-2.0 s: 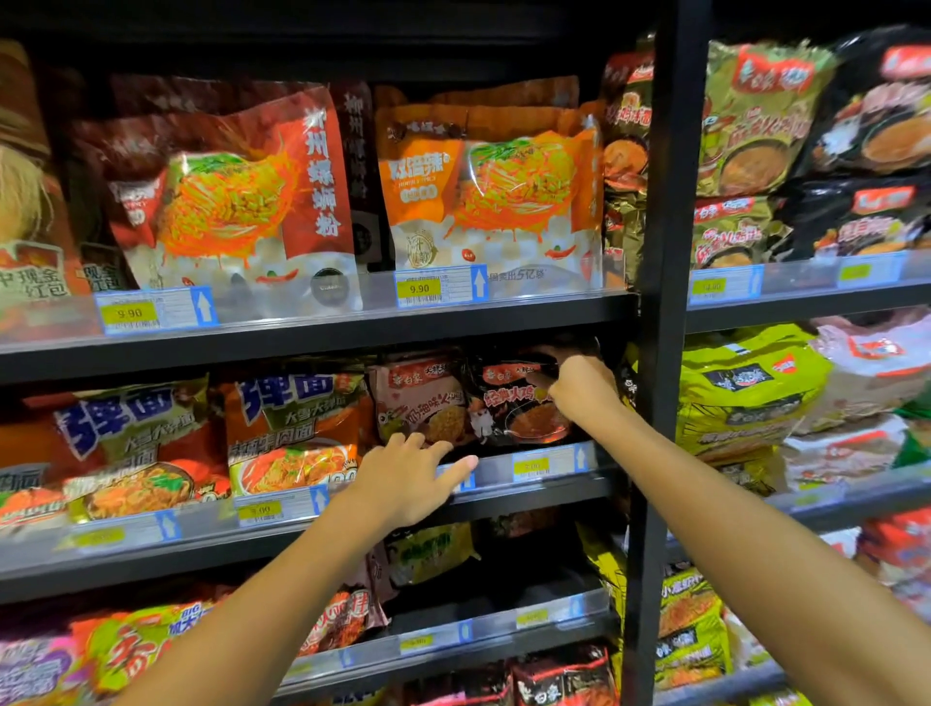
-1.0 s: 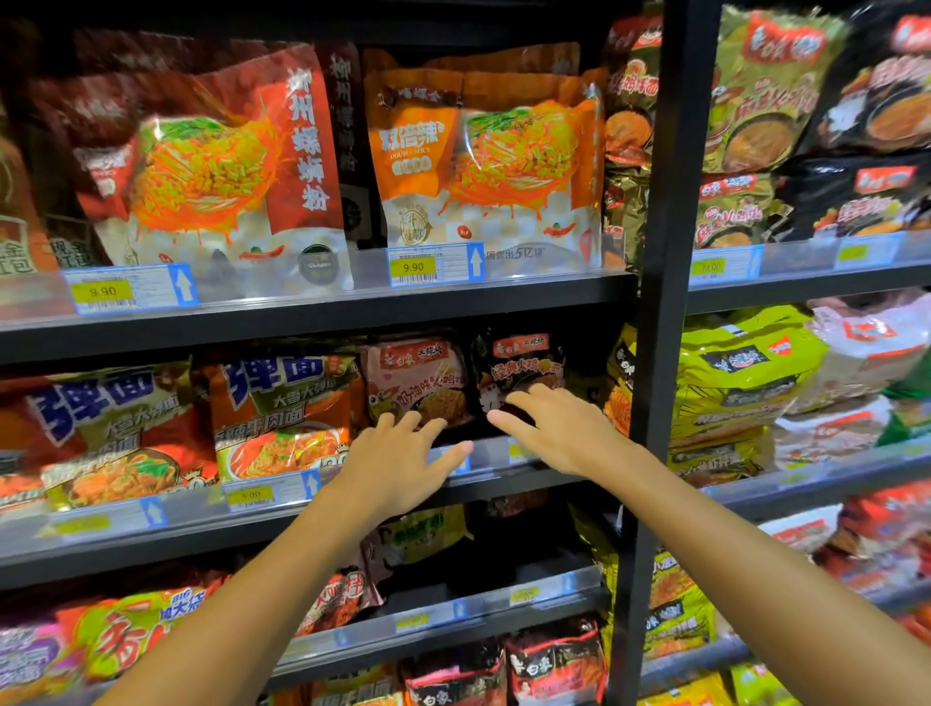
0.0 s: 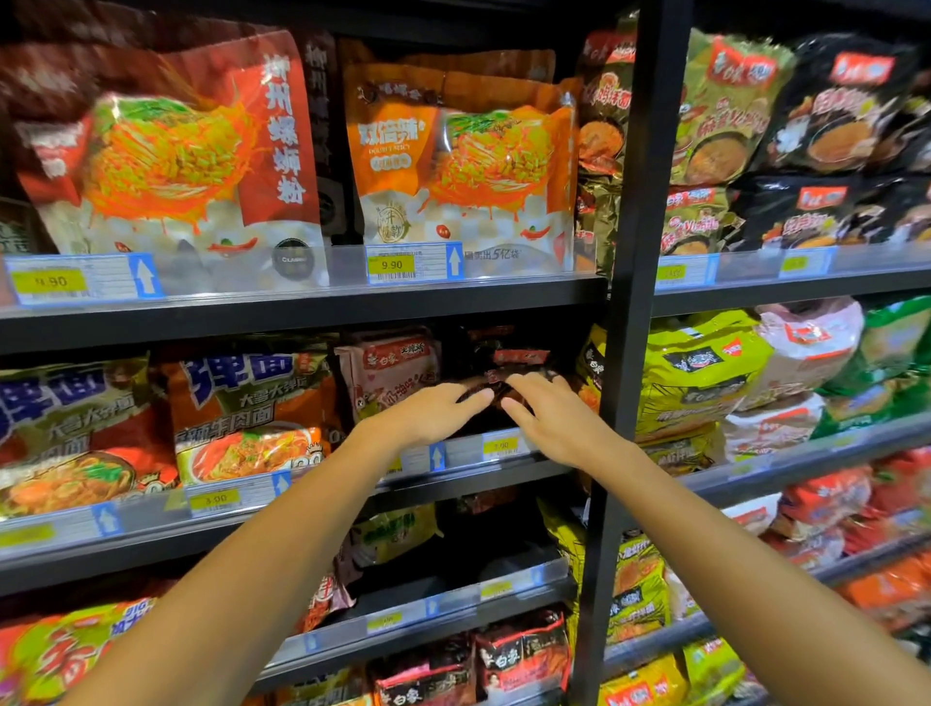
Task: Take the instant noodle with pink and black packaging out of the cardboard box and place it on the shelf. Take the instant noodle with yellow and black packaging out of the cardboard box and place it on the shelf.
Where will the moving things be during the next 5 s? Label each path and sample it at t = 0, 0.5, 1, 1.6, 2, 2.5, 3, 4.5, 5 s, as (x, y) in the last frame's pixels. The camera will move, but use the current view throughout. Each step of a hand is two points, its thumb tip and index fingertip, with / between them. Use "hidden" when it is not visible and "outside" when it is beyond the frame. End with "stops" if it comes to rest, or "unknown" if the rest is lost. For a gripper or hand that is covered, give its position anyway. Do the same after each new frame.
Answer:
black and red noodle packet: (509, 378) (493, 365) (497, 373) stops
left hand: (495, 389)/(477, 394) (468, 395)/(441, 424) (470, 465)/(472, 421) outside outside outside outside outside outside
right hand: (505, 401)/(507, 394) (481, 393)/(509, 417) (536, 461)/(533, 414) outside unknown

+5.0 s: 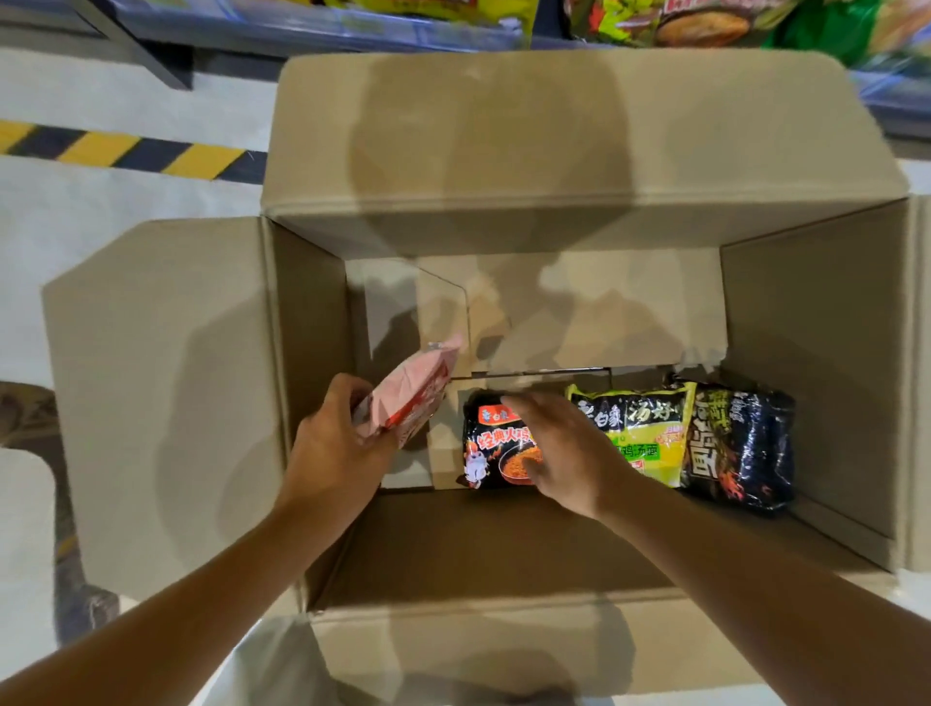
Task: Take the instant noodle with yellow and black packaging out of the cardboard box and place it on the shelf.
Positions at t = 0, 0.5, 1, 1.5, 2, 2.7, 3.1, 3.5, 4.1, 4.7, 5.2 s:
pink noodle packet: (409, 393) (398, 393) (342, 362) hidden hidden hidden hidden hidden hidden hidden hidden
black and red noodle packet: (509, 440) (505, 459) (544, 416) hidden hidden hidden hidden hidden hidden hidden hidden
left hand: (407, 430)/(383, 395) (402, 423)/(380, 387) (321, 400)/(311, 352) unknown
right hand: (527, 457)/(507, 391) (536, 436)/(518, 405) (581, 439)/(573, 371) unknown

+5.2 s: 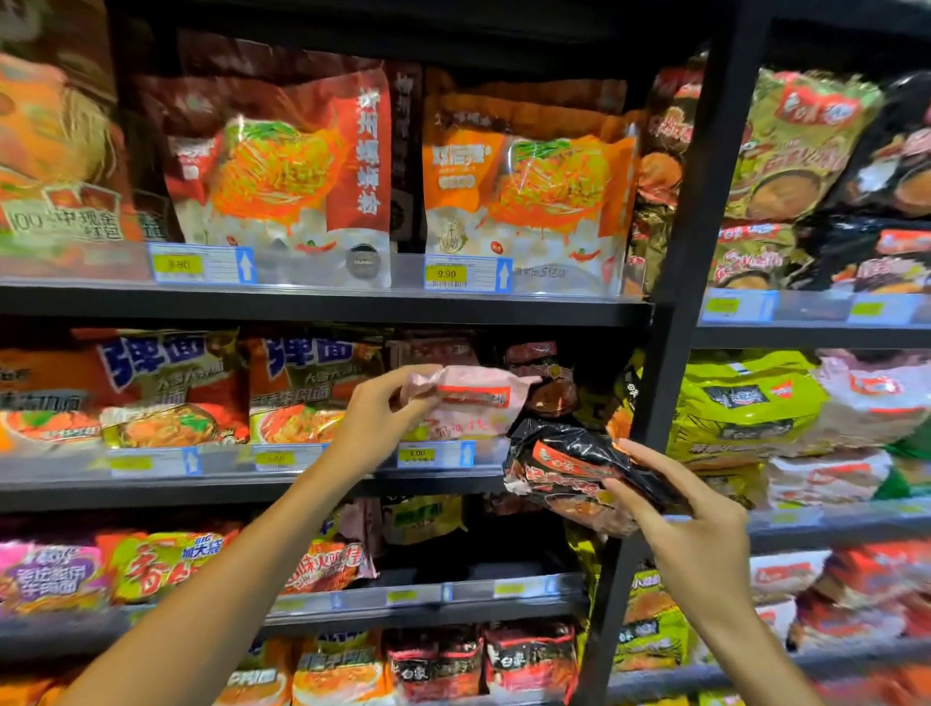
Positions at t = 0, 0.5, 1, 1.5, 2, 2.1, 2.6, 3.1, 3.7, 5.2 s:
pink noodle packet: (468, 402) (450, 397) (428, 390) (428, 390) (428, 390) (428, 390) (428, 390) (428, 390) hidden hidden
black and red noodle packet: (585, 475) (579, 421) (536, 389) (537, 390) (531, 391) (529, 391) (531, 394) (531, 394) hidden hidden
left hand: (437, 396)/(442, 375) (445, 404)/(448, 382) (460, 443)/(446, 433) (455, 453)/(438, 437) (467, 451)/(448, 439) (470, 449)/(449, 434) (510, 486)/(502, 451) (733, 699)/(708, 647) outside outside
right hand: (612, 494)/(622, 446) (605, 438)/(620, 393) (559, 362)/(564, 345) (542, 394)/(565, 396) (516, 424)/(535, 402) (515, 425)/(531, 401) (551, 476)/(556, 430) outside/(831, 683) unknown

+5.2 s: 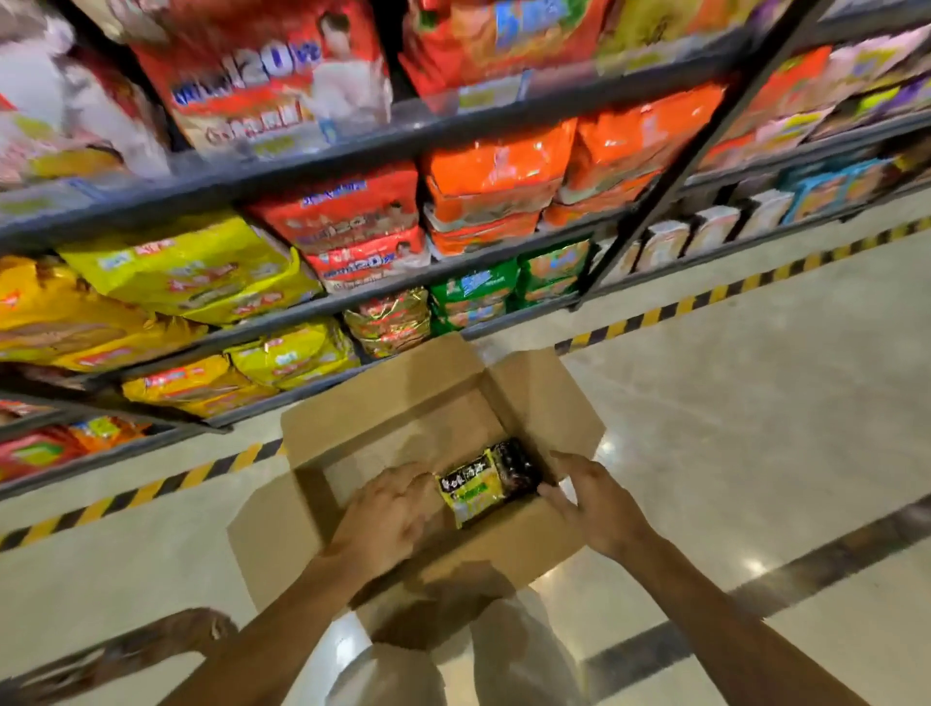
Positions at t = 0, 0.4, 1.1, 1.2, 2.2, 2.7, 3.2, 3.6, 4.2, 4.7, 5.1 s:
yellow and black noodle packet: (470, 488) (470, 488) (471, 489) (473, 488) (438, 472) (413, 456) (268, 437) hidden hidden hidden hidden
black noodle packet with green lettering: (516, 466) (516, 466) (516, 466) (516, 466) (512, 465) (487, 432) (475, 364) (388, 604) hidden hidden hidden
left hand: (421, 535)/(430, 491) (452, 502)/(450, 477) (470, 502)/(435, 496) (475, 496)/(448, 499) (437, 485)/(430, 484) (413, 474)/(404, 464) (258, 492)/(234, 450) unknown
right hand: (544, 484)/(552, 453) (524, 472)/(531, 451) (513, 481)/(514, 459) (513, 483)/(515, 459) (502, 483)/(517, 477) (493, 444)/(497, 437) (499, 414)/(510, 382) unknown

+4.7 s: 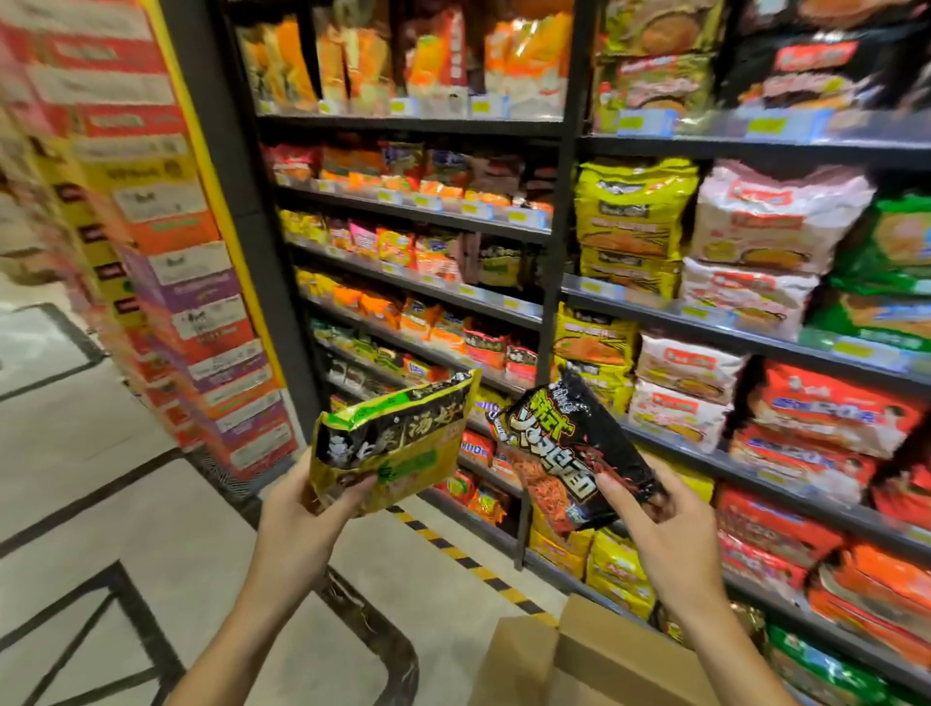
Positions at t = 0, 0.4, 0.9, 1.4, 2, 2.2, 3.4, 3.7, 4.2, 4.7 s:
yellow and black noodle packet: (396, 444) (257, 385) (298, 355) (382, 293) (449, 263) (458, 259) (491, 267) (488, 265) stops
black noodle packet with green lettering: (575, 451) (417, 383) (404, 352) (460, 291) (504, 280) (509, 271) (519, 268) (517, 272) (532, 281) (529, 276)
left hand: (372, 485)/(365, 446) (232, 413)/(223, 387) (274, 371)/(275, 356) (367, 306)/(361, 285) (434, 265)/(436, 256) (446, 259)/(450, 250) (471, 270)/(483, 269) (486, 283)/(492, 282) (487, 290)/(493, 277) (487, 293)/(495, 281)
right hand: (604, 484)/(614, 457) (428, 405)/(441, 385) (409, 364)/(420, 348) (467, 302)/(476, 290) (499, 295)/(511, 283) (501, 285)/(513, 274) (514, 283)/(526, 265) (519, 279)/(528, 260) (540, 280)/(553, 276) (503, 284)/(520, 292)

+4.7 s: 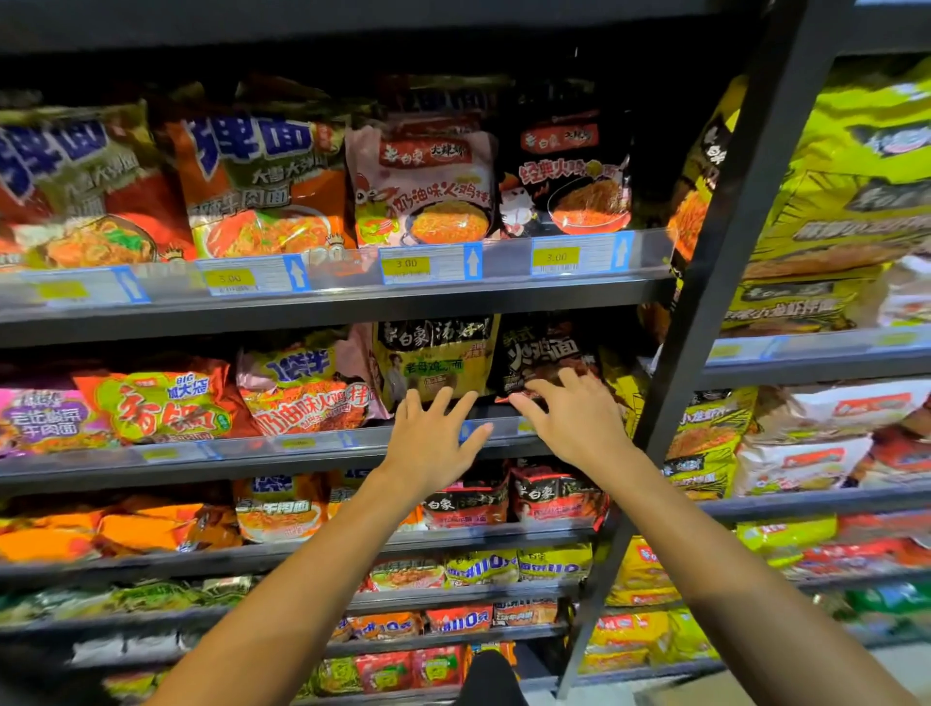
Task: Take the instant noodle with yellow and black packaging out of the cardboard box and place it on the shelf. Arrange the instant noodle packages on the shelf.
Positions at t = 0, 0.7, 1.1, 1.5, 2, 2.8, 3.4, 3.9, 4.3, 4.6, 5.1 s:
left hand: (486, 427)/(469, 387) (489, 424)/(469, 389) (479, 430)/(462, 393) (502, 536)/(499, 478) outside unknown
right hand: (517, 398)/(533, 390) (515, 385)/(549, 400) (530, 418)/(545, 381) (559, 558)/(580, 492) outside unknown

